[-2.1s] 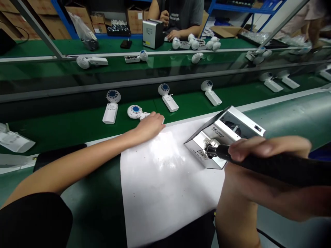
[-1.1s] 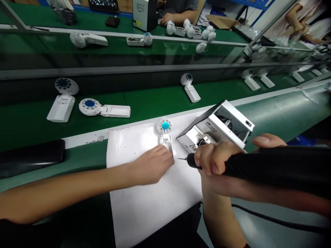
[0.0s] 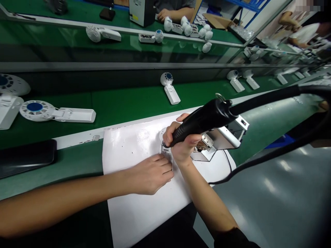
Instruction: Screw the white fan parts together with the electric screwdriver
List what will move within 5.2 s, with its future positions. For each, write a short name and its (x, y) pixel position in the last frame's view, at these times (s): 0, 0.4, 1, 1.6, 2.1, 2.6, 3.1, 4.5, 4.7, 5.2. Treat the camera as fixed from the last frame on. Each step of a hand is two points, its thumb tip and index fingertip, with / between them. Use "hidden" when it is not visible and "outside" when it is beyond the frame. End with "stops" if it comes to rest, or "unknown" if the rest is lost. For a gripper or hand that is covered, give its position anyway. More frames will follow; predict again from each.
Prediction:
black electric screwdriver: (201, 121) (275, 146) (239, 127) (216, 134) (290, 145) (283, 166) (245, 143) (194, 132) (198, 122) (202, 127)
white handheld fan with blue center: (165, 147) (167, 146) (166, 147) (160, 150) (77, 103) (58, 108) (58, 108) (58, 108) hidden hidden
white handheld fan with blue center: (169, 87) (169, 87) (169, 87) (169, 87) (169, 87) (143, 102) (168, 149) (167, 156) (168, 154) (166, 154)
left hand: (169, 179)/(166, 179) (170, 178)/(166, 178) (169, 178)/(166, 178) (162, 180)/(159, 182) (116, 111)/(106, 108) (150, 124)/(148, 125) (172, 182)/(169, 180) (169, 186)/(171, 186) stops
right hand: (201, 138)/(178, 122) outside/(264, 126) (236, 146)/(205, 122) (232, 150)/(197, 128) (316, 161)/(252, 128) outside/(283, 149) (274, 162)/(221, 128) (181, 151)/(172, 134) (193, 140)/(176, 126) (188, 150)/(176, 131)

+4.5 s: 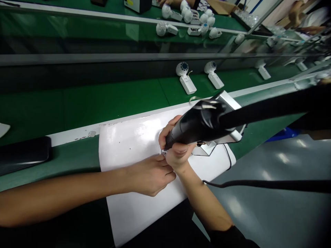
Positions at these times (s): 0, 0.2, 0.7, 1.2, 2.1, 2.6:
black electric screwdriver: (192, 126) (197, 116) (201, 121) (179, 124) (263, 140) (218, 131)
right hand: (178, 147)/(170, 129) (192, 135)/(174, 120) (186, 146)/(174, 126) (165, 144)/(164, 127) (260, 164)/(217, 128) (222, 144)/(196, 128)

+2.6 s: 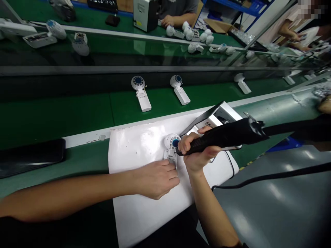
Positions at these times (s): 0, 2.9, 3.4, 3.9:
black electric screwdriver: (220, 137) (219, 129) (187, 124) (193, 126)
white handheld fan with blue center: (171, 152) (3, 125) (3, 125) hidden
white handheld fan with blue center: (141, 93) (156, 149) stops
left hand: (173, 186)/(170, 184) (167, 178)/(173, 175) (168, 179)/(176, 175) (164, 179)/(171, 177)
right hand: (224, 149)/(199, 135) (211, 149)/(184, 123) (176, 144)/(165, 126) (187, 152)/(174, 121)

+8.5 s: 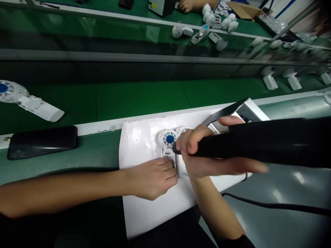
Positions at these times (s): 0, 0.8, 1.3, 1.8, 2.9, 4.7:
black electric screwdriver: (261, 142) (221, 128) (320, 153) hidden (306, 154) (323, 156)
white handheld fan with blue center: (168, 149) (166, 151) (168, 150) (168, 151) (168, 150) (126, 100)
left hand: (171, 185)/(170, 182) (170, 188)/(169, 184) (167, 186)/(164, 187) (171, 187)/(170, 184) (168, 187)/(166, 187) (144, 116)/(141, 117)
right hand: (275, 176)/(225, 122) (211, 154)/(185, 125) outside/(316, 131) unknown

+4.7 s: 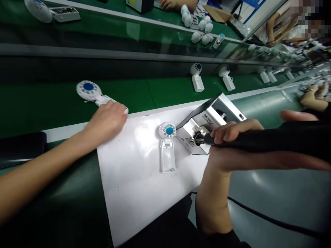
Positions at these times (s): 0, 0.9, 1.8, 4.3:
black electric screwdriver: (274, 139) (242, 123) outside hidden
white handheld fan with blue center: (101, 99) (69, 97) (69, 97) hidden
left hand: (126, 115)/(124, 117) (167, 175)/(170, 163) (233, 113)/(222, 116) (167, 177)/(168, 176)
right hand: outside/(258, 109) (241, 139)/(209, 115) outside unknown

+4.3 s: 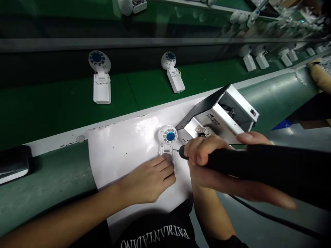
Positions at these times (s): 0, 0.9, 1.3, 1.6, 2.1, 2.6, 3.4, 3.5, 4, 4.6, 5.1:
black electric screwdriver: hidden (242, 145) (255, 151) (297, 161) outside (295, 185) (217, 127) (216, 132) (328, 161) (258, 142) (238, 135)
white handheld fan with blue center: (167, 148) (167, 148) (166, 160) (56, 90) outside outside outside outside hidden hidden hidden
white handheld fan with blue center: (173, 72) (173, 72) (173, 72) (173, 72) (130, 80) (168, 145) (165, 147) stops
left hand: (169, 180)/(170, 179) (169, 181)/(168, 180) (160, 175)/(157, 174) (117, 104)/(114, 104) (142, 105)/(141, 106) (171, 180)/(168, 178) (170, 180)/(168, 180) (170, 180)/(167, 180) (172, 181)/(166, 181) (170, 180)/(166, 181) (169, 180)/(165, 181)

